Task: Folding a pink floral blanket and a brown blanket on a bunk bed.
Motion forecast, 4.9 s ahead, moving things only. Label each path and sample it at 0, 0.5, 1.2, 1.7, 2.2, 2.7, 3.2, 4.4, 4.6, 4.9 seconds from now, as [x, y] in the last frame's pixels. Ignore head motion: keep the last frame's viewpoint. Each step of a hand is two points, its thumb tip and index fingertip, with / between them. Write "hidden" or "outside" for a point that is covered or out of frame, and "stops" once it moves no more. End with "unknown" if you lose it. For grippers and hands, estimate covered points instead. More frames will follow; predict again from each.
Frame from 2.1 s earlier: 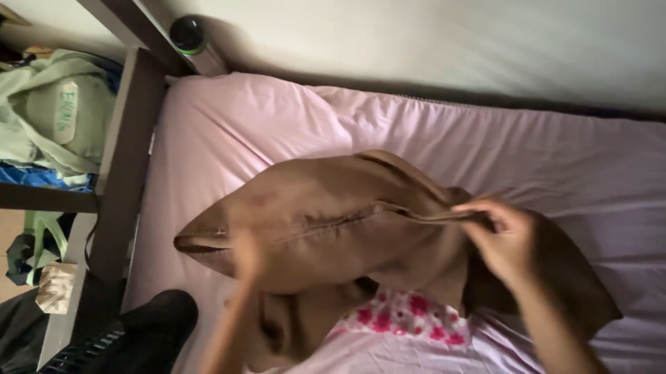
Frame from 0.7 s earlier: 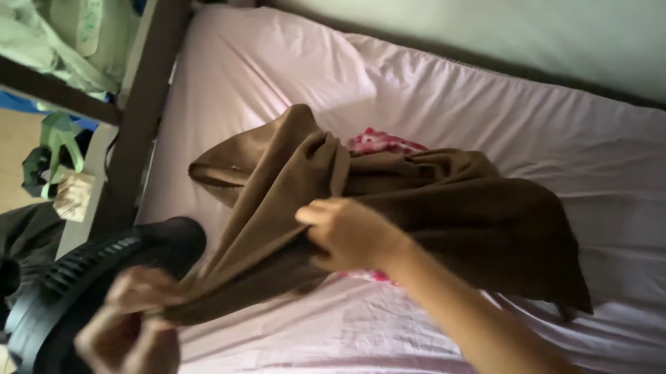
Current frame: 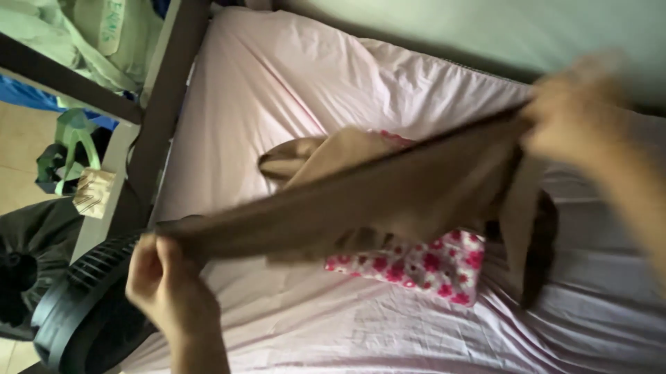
brown blanket: [380, 192] [375, 142] [365, 180] [390, 159] [388, 158] [384, 159] [358, 179] [370, 177] [370, 172] [360, 182]
left hand: [166, 237]/[170, 235] [153, 183]/[161, 185] [92, 223]/[106, 231] [384, 249]/[380, 222] [369, 236]/[369, 222] [325, 237]/[332, 223] [219, 237]/[221, 228] [263, 232]/[261, 221] [263, 236]/[263, 224] [217, 240]/[222, 230]
right hand: [526, 146]/[521, 126] [486, 194]/[487, 192] [418, 271]/[413, 259] [395, 243]/[387, 228] [385, 232]/[381, 224] [381, 225]/[388, 215] [488, 117]/[492, 115] [378, 249]/[378, 235] [385, 240]/[383, 228] [497, 223]/[500, 214]

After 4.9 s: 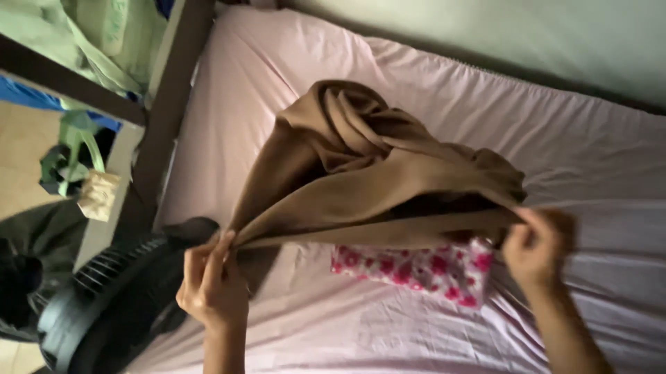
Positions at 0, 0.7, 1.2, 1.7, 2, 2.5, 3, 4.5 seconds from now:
brown blanket: [369, 177] [373, 179] [384, 177] [381, 181] [378, 184] [375, 182] [377, 185] [385, 175]
left hand: [223, 238]/[228, 228] [223, 238]/[219, 238] [343, 263]/[335, 228] [350, 271]/[349, 254] [312, 268]/[312, 261] [302, 265]/[307, 259] [311, 263]/[317, 250] [322, 219]/[318, 206]
right hand: [507, 216]/[510, 208] [478, 240]/[479, 230] [418, 262]/[422, 251] [408, 271]/[404, 247] [426, 254]/[427, 241] [434, 279]/[443, 264] [427, 301]/[437, 285] [368, 227]/[363, 220]

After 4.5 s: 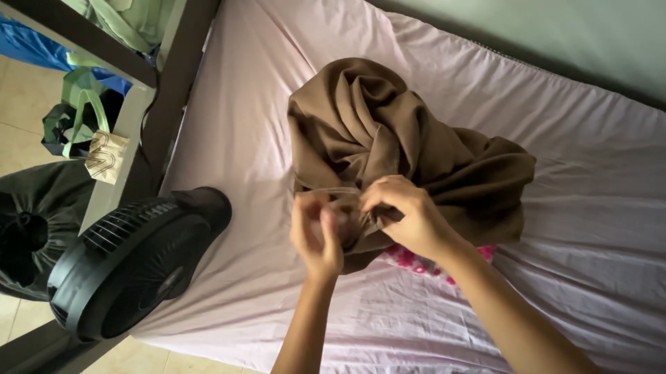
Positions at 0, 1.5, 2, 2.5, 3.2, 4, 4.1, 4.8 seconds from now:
brown blanket: [395, 166] [418, 172] [412, 177] [414, 177] [405, 182] [402, 194] [400, 192] [475, 73]
left hand: [329, 206]/[326, 194] [291, 253]/[295, 239] [266, 252]/[274, 241] [277, 253]/[272, 246] [276, 201]/[272, 199] [257, 259]/[256, 230] [256, 259]/[256, 235] outside
right hand: [374, 218]/[371, 210] [545, 200]/[554, 195] [546, 200]/[558, 194] [538, 213]/[543, 203] [522, 250]/[521, 239] [506, 259]/[499, 256] [500, 266]/[492, 265] outside

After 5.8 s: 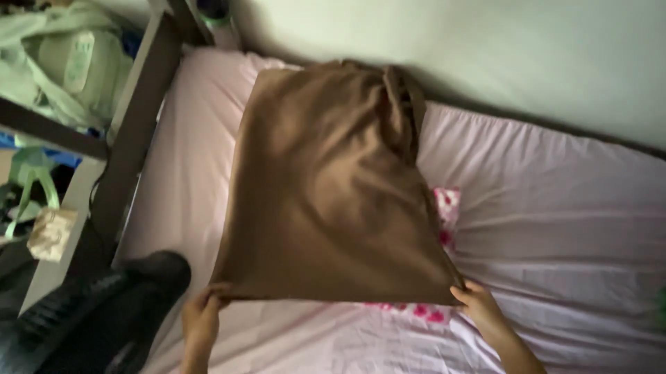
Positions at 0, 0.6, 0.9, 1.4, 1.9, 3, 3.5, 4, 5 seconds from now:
brown blanket: [333, 192] [355, 246] [343, 216] [351, 275] [346, 263] [345, 233] [346, 233] [343, 244] [330, 254]
left hand: [214, 301]/[226, 292] outside/[180, 350] [246, 360]/[229, 345] outside [284, 317]/[268, 291] [410, 163]/[423, 137] [427, 158]/[427, 143] [301, 193]/[302, 187] [263, 235]/[265, 228]
right hand: [453, 290]/[447, 289] [525, 340]/[531, 340] [439, 344]/[441, 340] outside [446, 306]/[448, 302] [416, 284]/[421, 285] [421, 280]/[433, 283] [389, 184]/[382, 162] [367, 270]/[369, 258]

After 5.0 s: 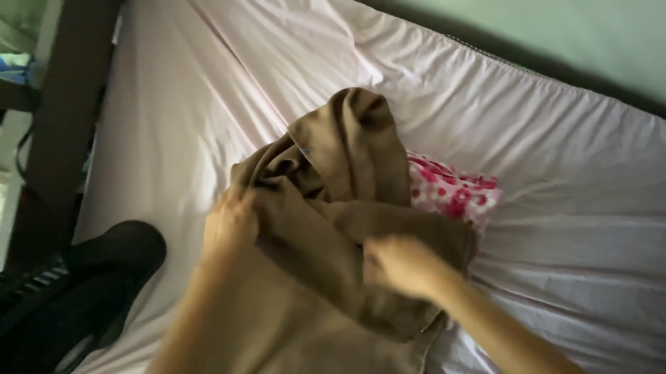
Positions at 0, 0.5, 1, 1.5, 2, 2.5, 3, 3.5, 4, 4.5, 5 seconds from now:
brown blanket: [328, 249] [313, 249] [333, 251] [348, 234] [368, 234] [353, 210] [366, 209] [341, 207] [367, 206] [344, 199] [372, 210]
left hand: [248, 215]/[251, 205] [215, 166]/[209, 170] [150, 204]/[152, 206] [234, 184]/[203, 181] [361, 180]/[361, 149] [449, 243]/[467, 213] [320, 272]/[338, 266] [322, 253]/[339, 233] [437, 250]/[454, 230] [421, 209]/[425, 181] [440, 166]/[443, 153]
right hand: [371, 277]/[375, 261] [335, 142]/[332, 124] [513, 171]/[510, 166] [518, 157]/[509, 148] [493, 185]/[497, 160] [449, 309]/[458, 300] [398, 338]/[436, 309] [351, 370]/[357, 349] [405, 352]/[424, 344] [385, 329]/[396, 320] [404, 331]/[413, 328]

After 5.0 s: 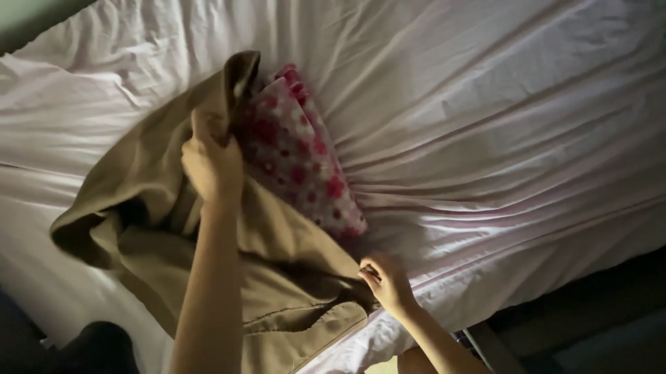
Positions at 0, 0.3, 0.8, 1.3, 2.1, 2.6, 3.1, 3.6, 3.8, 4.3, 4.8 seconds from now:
brown blanket: [203, 234] [197, 243] [196, 247] [209, 256] [215, 195] [207, 206] [233, 213] [247, 224] [239, 239] [227, 236] [213, 212]
left hand: [225, 133]/[213, 121] [172, 204]/[140, 181] [211, 141]/[206, 103] [186, 87]/[189, 88] outside [224, 95]/[203, 67] [188, 319]/[181, 321] [213, 327]/[229, 316] [241, 334]/[204, 318] [257, 279]/[238, 245] [275, 148]/[254, 124]
right hand: [360, 274]/[365, 267] [358, 282]/[358, 273] [361, 281]/[358, 272] [358, 272]/[364, 262] [372, 275]/[381, 262] [367, 277]/[375, 257] [377, 316]/[379, 311] [407, 290]/[416, 279] [394, 294]/[393, 271] [397, 290]/[403, 276] [383, 296]/[388, 280]

